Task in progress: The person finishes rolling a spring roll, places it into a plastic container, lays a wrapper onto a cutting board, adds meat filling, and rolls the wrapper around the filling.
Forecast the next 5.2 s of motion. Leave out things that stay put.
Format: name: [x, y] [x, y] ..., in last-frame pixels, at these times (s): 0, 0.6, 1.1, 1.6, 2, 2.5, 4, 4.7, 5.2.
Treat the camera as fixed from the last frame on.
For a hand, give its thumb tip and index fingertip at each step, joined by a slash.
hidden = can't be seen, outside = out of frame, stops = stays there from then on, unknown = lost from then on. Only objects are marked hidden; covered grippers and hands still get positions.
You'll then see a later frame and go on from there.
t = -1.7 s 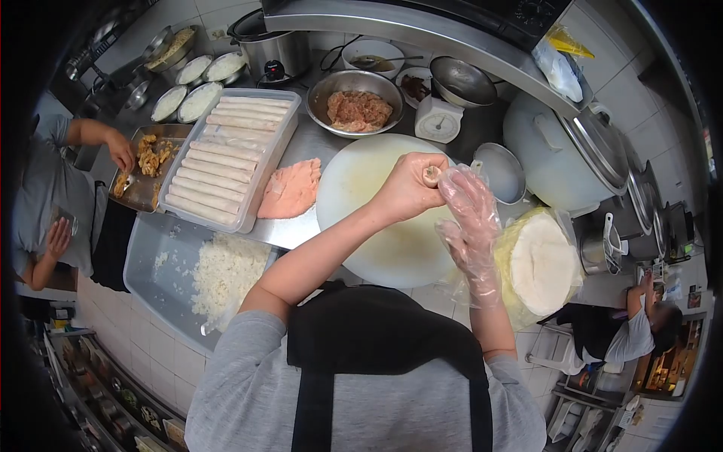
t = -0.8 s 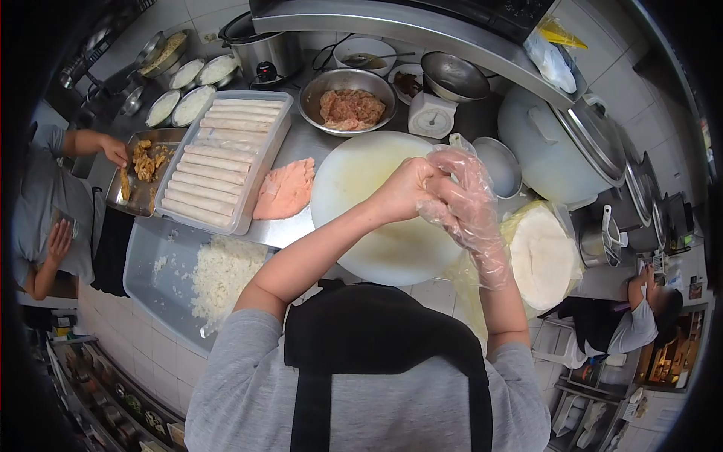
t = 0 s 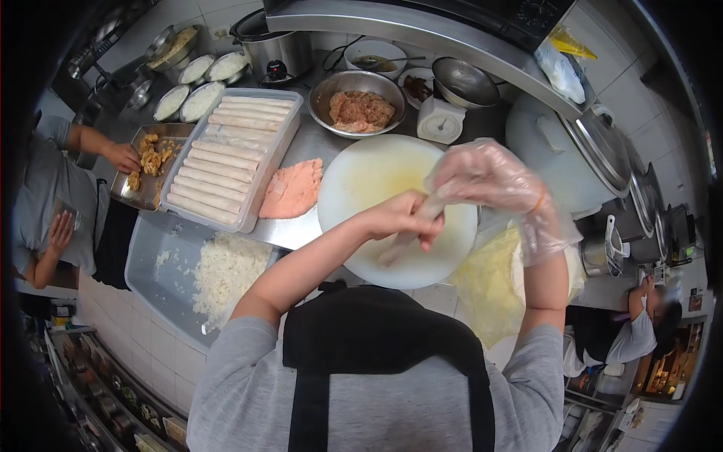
spring roll: [418, 221] [424, 181] [431, 181] [428, 188] [422, 223] [419, 190] [311, 238] [232, 133] [227, 140]
left hand: [441, 227]/[444, 224] [444, 191]/[444, 184] [458, 193]/[455, 190] [467, 181]/[451, 167] [462, 207]/[444, 212] [438, 203]/[438, 196] [231, 216]/[284, 201] [216, 140]/[221, 132] [215, 137]/[221, 138]
right hand: [448, 198]/[440, 185] [425, 215]/[428, 185] [463, 194]/[452, 177] [425, 201]/[429, 179] [435, 220]/[420, 207] [418, 216]/[421, 189] [358, 244]/[343, 227] [244, 142]/[249, 129] [244, 147]/[247, 140]

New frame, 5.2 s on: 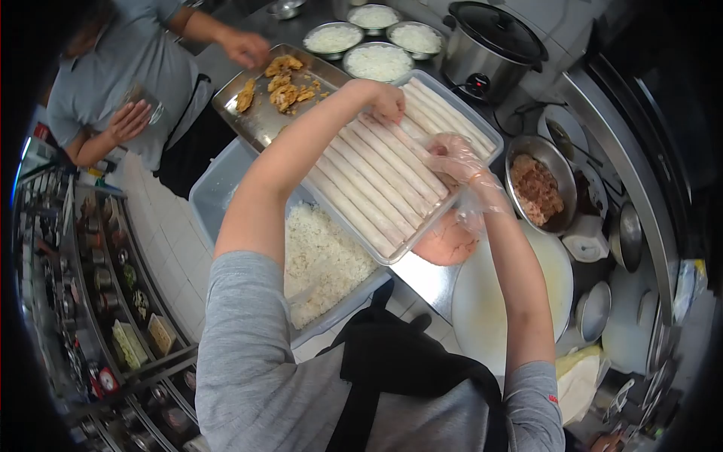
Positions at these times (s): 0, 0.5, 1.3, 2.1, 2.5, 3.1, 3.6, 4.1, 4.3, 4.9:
torn spring roll wrapper: [578, 386] [578, 386] [583, 428] [530, 328] [546, 340] [560, 304] [575, 283] [575, 276] stops
left hand: [389, 122]/[393, 125] [398, 164]/[411, 150] [564, 399]/[585, 376] [530, 286]/[529, 289] [553, 342]/[551, 328] [571, 290]/[582, 279] [563, 285]/[575, 278] [555, 373]/[559, 370] [560, 381]/[560, 378] [562, 380]/[564, 377]
right hand: [428, 166]/[431, 155] [552, 273]/[552, 275] [613, 430]/[610, 428] [535, 357]/[538, 345] [557, 342]/[551, 336] [544, 412]/[545, 408] [537, 420]/[538, 417] [550, 399]/[556, 397] [553, 401]/[559, 400] [557, 394]/[559, 394]

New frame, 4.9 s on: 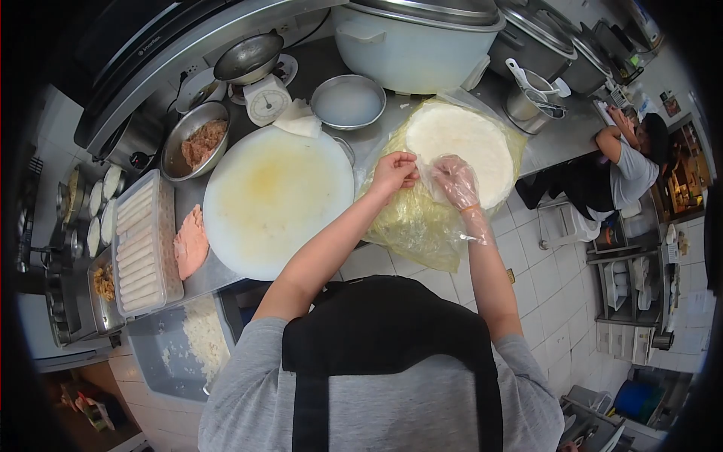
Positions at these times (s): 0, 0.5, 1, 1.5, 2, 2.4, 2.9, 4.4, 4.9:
round spring roll wrapper: [459, 154] [448, 147] [500, 141] [605, 155] [310, 198] [275, 203] stops
left hand: [413, 165]/[415, 160] [414, 173]/[409, 159] [435, 173]/[433, 149] [438, 168]/[435, 144] [277, 177]/[315, 165] [206, 212]/[230, 201] [244, 259]/[238, 243] [256, 239]/[259, 238] [241, 237]/[242, 237]
right hand: [435, 176]/[437, 172] [473, 144]/[469, 147] [552, 141]/[543, 131] [619, 141]/[609, 134] [374, 157]/[377, 136] [319, 163]/[322, 155] [327, 180]/[324, 165] [249, 233]/[257, 237] [256, 217]/[263, 218]

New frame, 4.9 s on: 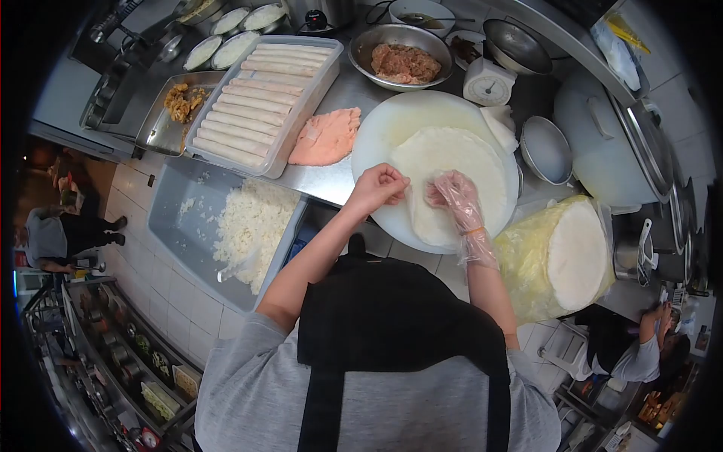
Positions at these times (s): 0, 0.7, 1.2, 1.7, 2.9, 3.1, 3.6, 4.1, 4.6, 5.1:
round spring roll wrapper: [450, 181] [451, 177] [458, 179] [466, 191] [484, 168] [435, 166] [439, 178] [443, 170] [441, 174] [439, 177]
left hand: [402, 180]/[400, 180] [399, 192]/[390, 175] [443, 184]/[433, 153] [428, 173]/[434, 172] [505, 95]/[508, 110] [413, 119]/[414, 129] [404, 148]/[406, 128] [433, 198]/[453, 190] [394, 206]/[402, 193] [417, 160]/[421, 142]
right hand: [435, 179]/[436, 184] [434, 196]/[431, 189] [471, 188]/[465, 183] [518, 191]/[513, 190] [563, 226]/[582, 198] [499, 192]/[497, 179] [495, 183]/[496, 184] [496, 195]/[501, 190] [493, 198]/[500, 190] [495, 168]/[504, 161]

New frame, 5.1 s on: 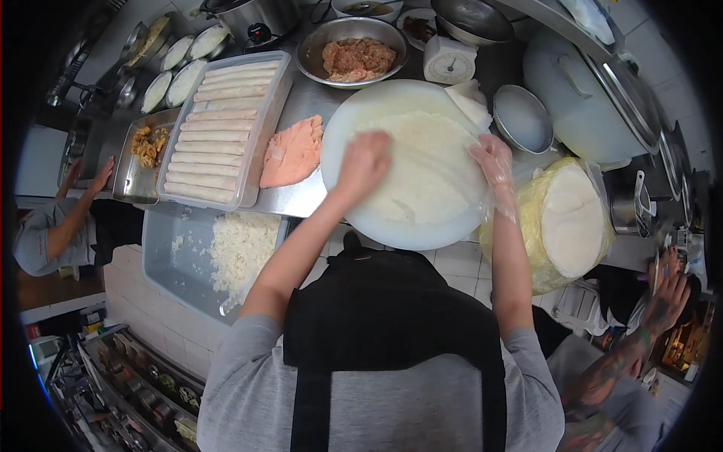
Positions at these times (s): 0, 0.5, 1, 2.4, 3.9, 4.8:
portion of meat filling: hidden hidden hidden [380, 58] [453, 13] [457, 23]
left hand: [387, 158]/[388, 140] [371, 126]/[369, 115] [383, 191]/[386, 171] [294, 187]/[295, 172] [327, 209]/[328, 193] [400, 155]/[402, 139]
right hand: [471, 149]/[479, 139] [468, 144]/[474, 136] [453, 129]/[464, 110] [377, 70]/[378, 50] [463, 4]/outside [499, 8]/[499, 4]

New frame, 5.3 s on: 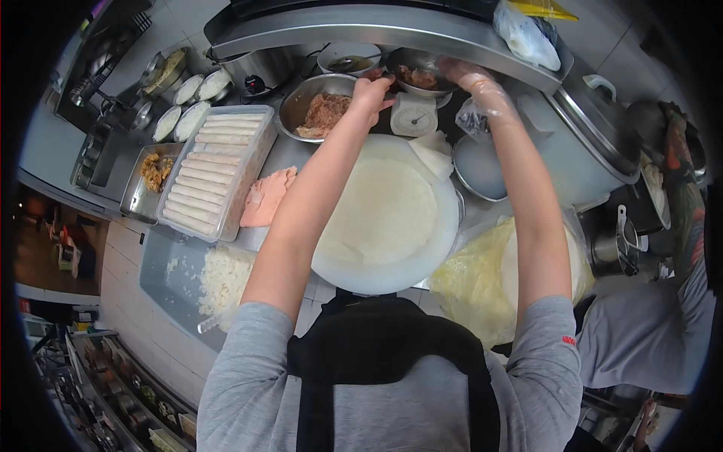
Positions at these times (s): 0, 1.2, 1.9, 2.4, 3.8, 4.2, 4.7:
portion of meat filling: [417, 77] hidden [424, 76] [450, 88] [359, 214] [355, 212] [346, 212]
metal weighing bowl: [420, 71] [408, 68] [424, 76] [437, 77] [424, 73] stops
left hand: [391, 78]/[384, 72] [351, 121]/[354, 117] [409, 84]/[400, 69] [418, 84]/[404, 68] [342, 268]/[348, 244] stops
right hand: [434, 65]/[440, 62] [398, 46]/[408, 37] [412, 72]/[417, 72] [452, 73]/[445, 71] [359, 225]/[353, 198] [352, 226]/[349, 201] [363, 239]/[351, 212]

